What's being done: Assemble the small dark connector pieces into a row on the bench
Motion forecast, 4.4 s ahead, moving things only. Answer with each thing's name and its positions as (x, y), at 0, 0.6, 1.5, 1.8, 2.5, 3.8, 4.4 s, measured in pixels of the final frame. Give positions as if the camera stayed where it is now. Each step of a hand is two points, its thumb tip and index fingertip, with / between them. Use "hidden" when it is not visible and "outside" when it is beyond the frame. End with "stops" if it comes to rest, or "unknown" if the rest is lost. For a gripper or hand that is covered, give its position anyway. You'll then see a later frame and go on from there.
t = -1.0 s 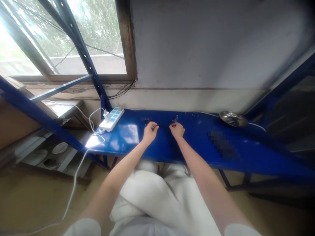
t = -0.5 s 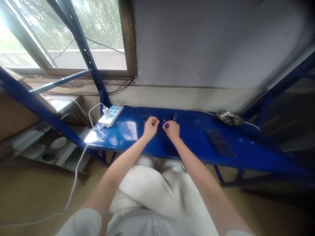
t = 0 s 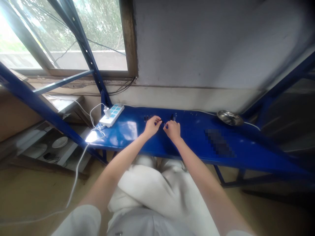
small dark connector piece: (159, 121) (162, 119) hidden hidden (154, 115) (154, 118) hidden
small bluish connector sleeve: (165, 125) (166, 125) (174, 126) (174, 127) (175, 127) (176, 127) (176, 122)
left hand: (160, 122)/(161, 121) (161, 119)/(162, 120) (153, 117)/(154, 117) (153, 116)/(154, 117) (154, 116)/(155, 114) (170, 118)/(171, 119) (166, 114)/(167, 114)
right hand: (166, 126)/(166, 128) (166, 125)/(166, 125) (174, 127)/(172, 124) (174, 127)/(172, 125) (173, 127)/(172, 125) (175, 127)/(173, 125) (175, 123)/(176, 123)

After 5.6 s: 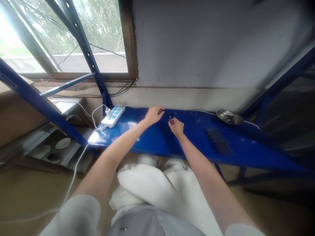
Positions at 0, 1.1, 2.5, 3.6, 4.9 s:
small dark connector piece: (162, 111) (159, 120) (161, 112) (158, 119) (156, 118)
small bluish connector sleeve: (171, 119) (166, 124) (164, 111) hidden hidden
left hand: (163, 112)/(164, 111) (160, 120)/(161, 118) (161, 112)/(161, 111) (141, 126)/(143, 127) (142, 128)/(144, 128)
right hand: (170, 122)/(170, 123) (167, 127)/(167, 129) (165, 113)/(166, 114) (158, 121)/(159, 121) (172, 120)/(173, 119)

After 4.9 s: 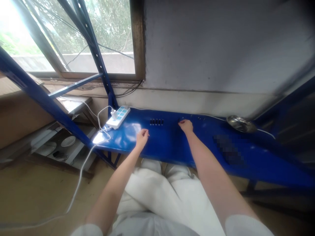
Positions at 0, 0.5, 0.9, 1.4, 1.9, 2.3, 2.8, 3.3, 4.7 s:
small dark connector piece: (180, 121) (180, 121) (177, 119) (172, 118) (173, 118) (171, 112) (170, 114) (172, 117) (172, 118)
left hand: (148, 131)/(149, 132) (147, 132)/(148, 132) (147, 132)/(148, 132) (166, 123)/(169, 114) (171, 118)/(173, 117) (169, 111)/(168, 110) (170, 113)/(168, 112) (171, 118)/(170, 117) (165, 119)/(165, 116)
right hand: (179, 124)/(179, 123) (177, 123)/(183, 121) (176, 120)/(177, 120) (172, 119)/(171, 119) (174, 120)/(172, 120) (173, 118)/(174, 121) (173, 119)/(174, 123) (174, 119)/(174, 120) (171, 119)/(171, 118)

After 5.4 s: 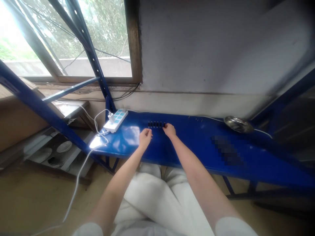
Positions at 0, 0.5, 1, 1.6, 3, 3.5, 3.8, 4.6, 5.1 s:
left hand: (151, 131)/(152, 133) (151, 132)/(152, 134) (151, 134)/(152, 135) (151, 134)/(152, 135) (151, 134)/(152, 135) (163, 125)/(163, 119) (164, 126)/(164, 122) (165, 123)/(165, 121) (165, 122)/(166, 122)
right hand: (164, 128)/(164, 127) (167, 130)/(169, 127) (176, 136)/(174, 136) (173, 136)/(171, 135) (164, 125)/(165, 125) (169, 123)/(169, 124) (171, 123)/(170, 124) (173, 120)/(173, 126) (172, 119)/(173, 126)

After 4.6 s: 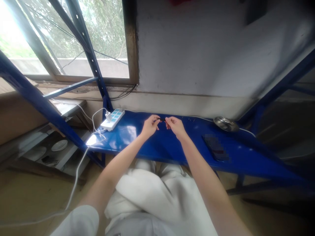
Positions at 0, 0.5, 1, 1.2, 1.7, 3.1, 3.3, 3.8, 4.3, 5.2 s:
left hand: (159, 121)/(159, 119) (159, 119)/(159, 120) (159, 116)/(158, 123) (160, 116)/(158, 123) (159, 118)/(154, 123) (159, 122)/(159, 120) (159, 121)/(158, 122) (159, 120)/(158, 120) (156, 121)/(157, 119) (155, 117)/(154, 126)

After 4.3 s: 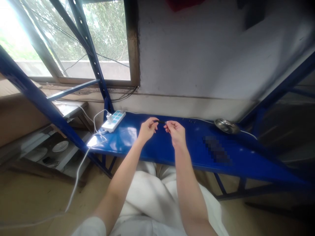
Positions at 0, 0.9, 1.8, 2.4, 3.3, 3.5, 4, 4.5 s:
small dark connector piece: (161, 122) (164, 122) (164, 121) (159, 121) (163, 124) (175, 121) (174, 123) (176, 125)
left hand: (157, 123)/(158, 121) (156, 119)/(155, 127) (155, 119)/(155, 124) (159, 122)/(159, 125) (157, 125)/(159, 124) (152, 130)/(155, 131) (152, 136)/(154, 137) (152, 136)/(155, 137)
right hand: (166, 122)/(167, 123) (167, 122)/(167, 122) (170, 120)/(168, 121) (159, 124)/(159, 123) (162, 128)/(164, 129) (172, 123)/(173, 125) (174, 125)/(174, 125) (175, 126)/(175, 126)

